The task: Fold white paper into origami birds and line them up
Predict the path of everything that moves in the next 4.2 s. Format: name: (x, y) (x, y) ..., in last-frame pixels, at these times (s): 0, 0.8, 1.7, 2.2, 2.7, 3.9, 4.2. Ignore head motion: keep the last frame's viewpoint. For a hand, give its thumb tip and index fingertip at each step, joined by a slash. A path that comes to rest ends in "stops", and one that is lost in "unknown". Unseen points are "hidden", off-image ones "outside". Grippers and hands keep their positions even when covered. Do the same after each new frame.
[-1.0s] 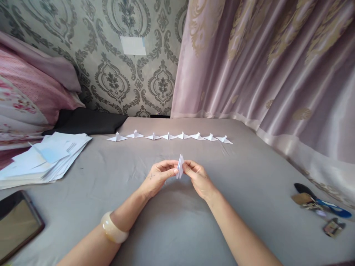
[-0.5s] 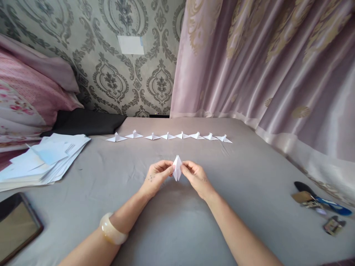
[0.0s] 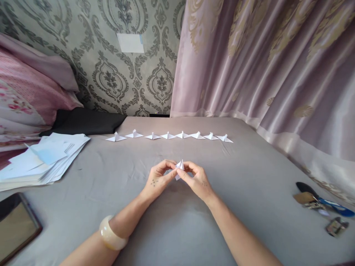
white paper origami bird: (180, 168) (177, 164) (171, 161) (173, 163) (175, 163) (178, 170) (179, 170)
left hand: (179, 170)/(176, 171) (177, 165)/(175, 166) (172, 160)/(172, 161) (175, 163)/(175, 164) (177, 166)/(177, 164) (182, 170)/(182, 173) (181, 171)/(183, 174)
right hand: (178, 170)/(176, 169) (177, 168)/(177, 168) (177, 171)/(174, 171) (177, 172)/(178, 176) (185, 168)/(183, 168) (183, 169)/(183, 170) (180, 170)/(178, 169)

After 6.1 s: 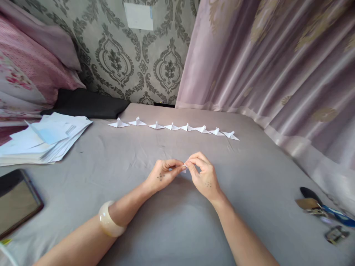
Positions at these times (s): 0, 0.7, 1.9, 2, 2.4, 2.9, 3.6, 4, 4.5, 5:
white paper origami bird: (184, 167) (178, 161) (180, 165) (179, 165) (177, 168) (176, 171) (181, 168) stops
left hand: (186, 168)/(186, 170) (180, 156)/(180, 157) (182, 162)/(177, 166) (182, 162)/(176, 167) (181, 164)/(178, 166) (181, 161)/(177, 165) (175, 162)/(179, 160) (173, 171)/(181, 166) (176, 165)/(176, 168) (178, 163)/(173, 168)
right hand: (188, 162)/(185, 168) (185, 158)/(181, 162) (181, 161)/(180, 165) (180, 162)/(179, 165) (177, 166)/(179, 168) (176, 168)/(181, 171) (184, 165)/(183, 168) (189, 172)/(181, 167) (186, 165)/(183, 169) (185, 165)/(190, 170)

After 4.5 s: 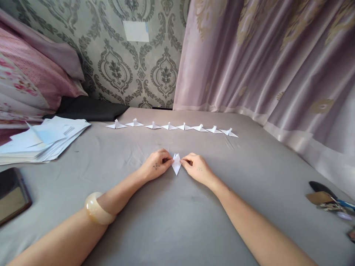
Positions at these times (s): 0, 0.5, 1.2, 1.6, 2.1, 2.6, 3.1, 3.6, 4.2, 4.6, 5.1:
left hand: (173, 160)/(172, 165) (174, 158)/(169, 164) (175, 159)/(168, 164) (175, 160)/(168, 165) (173, 161)/(170, 164) (169, 170)/(173, 171) (177, 166)/(173, 168) (177, 168)/(174, 163) (180, 155)/(178, 158) (176, 161)/(174, 166) (173, 169)/(179, 165)
right hand: (182, 161)/(180, 165) (181, 160)/(187, 166) (180, 160)/(187, 166) (179, 161)/(185, 166) (179, 162)/(183, 166) (182, 166)/(175, 166) (190, 166)/(181, 168) (186, 169)/(175, 163) (182, 158)/(180, 159) (184, 161)/(184, 160) (190, 166)/(182, 165)

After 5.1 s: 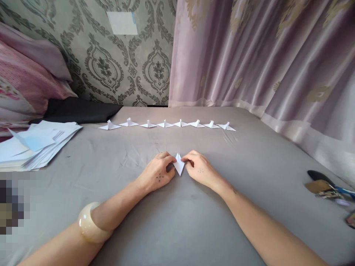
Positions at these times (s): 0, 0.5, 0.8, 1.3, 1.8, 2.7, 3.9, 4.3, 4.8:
left hand: (171, 168)/(177, 164) (174, 165)/(177, 166) (174, 162)/(175, 166) (177, 160)/(174, 165) (177, 160)/(173, 166) (174, 163)/(178, 165) (169, 164)/(175, 160) (172, 166)/(176, 160) (167, 161)/(172, 156)

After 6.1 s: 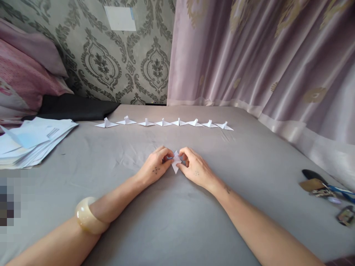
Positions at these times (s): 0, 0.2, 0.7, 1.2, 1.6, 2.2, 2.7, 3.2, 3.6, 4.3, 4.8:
white paper origami bird: (176, 162) (176, 161) (176, 162) (176, 161) (176, 161) (176, 162) (177, 162) (176, 159) (178, 154) (174, 155) (172, 146)
left hand: (172, 159)/(173, 159) (171, 160)/(173, 156) (171, 160)/(171, 156) (174, 161)/(175, 159) (175, 160)/(174, 162) (176, 161)/(172, 163) (173, 159)/(172, 163) (173, 157)/(171, 161) (178, 150)/(175, 153) (178, 148)/(179, 148) (177, 152)/(180, 150)
right hand: (179, 165)/(180, 157) (180, 165)/(179, 158) (179, 165)/(179, 158) (178, 164)/(178, 164) (179, 161)/(178, 163) (179, 161)/(178, 161) (180, 161)/(179, 163) (180, 157)/(179, 161) (183, 150)/(182, 154) (180, 152)/(179, 156) (183, 153)/(180, 152)

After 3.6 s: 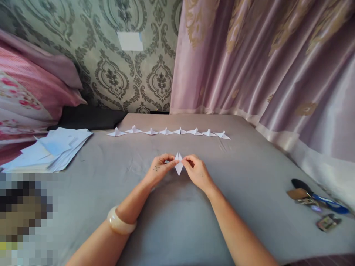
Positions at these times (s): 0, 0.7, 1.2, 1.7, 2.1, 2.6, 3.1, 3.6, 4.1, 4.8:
white paper origami bird: (179, 163) (175, 165) (173, 157) (173, 156) (176, 158) (177, 162) (178, 166) (178, 167) (179, 166) (174, 160)
left hand: (179, 161)/(176, 163) (178, 160)/(179, 159) (177, 163)/(180, 161) (176, 166)/(181, 162) (178, 168)/(182, 165) (182, 166)/(183, 167) (183, 166)/(183, 166) (183, 167)/(183, 168) (183, 165)/(182, 167) (174, 170)/(175, 153)
right hand: (183, 160)/(182, 163) (180, 162)/(179, 165) (182, 164)/(180, 163) (182, 163)/(181, 166) (183, 164)/(182, 167) (184, 164)/(183, 168) (183, 163)/(183, 168) (183, 165)/(185, 169) (185, 165)/(189, 169) (184, 166)/(181, 166)

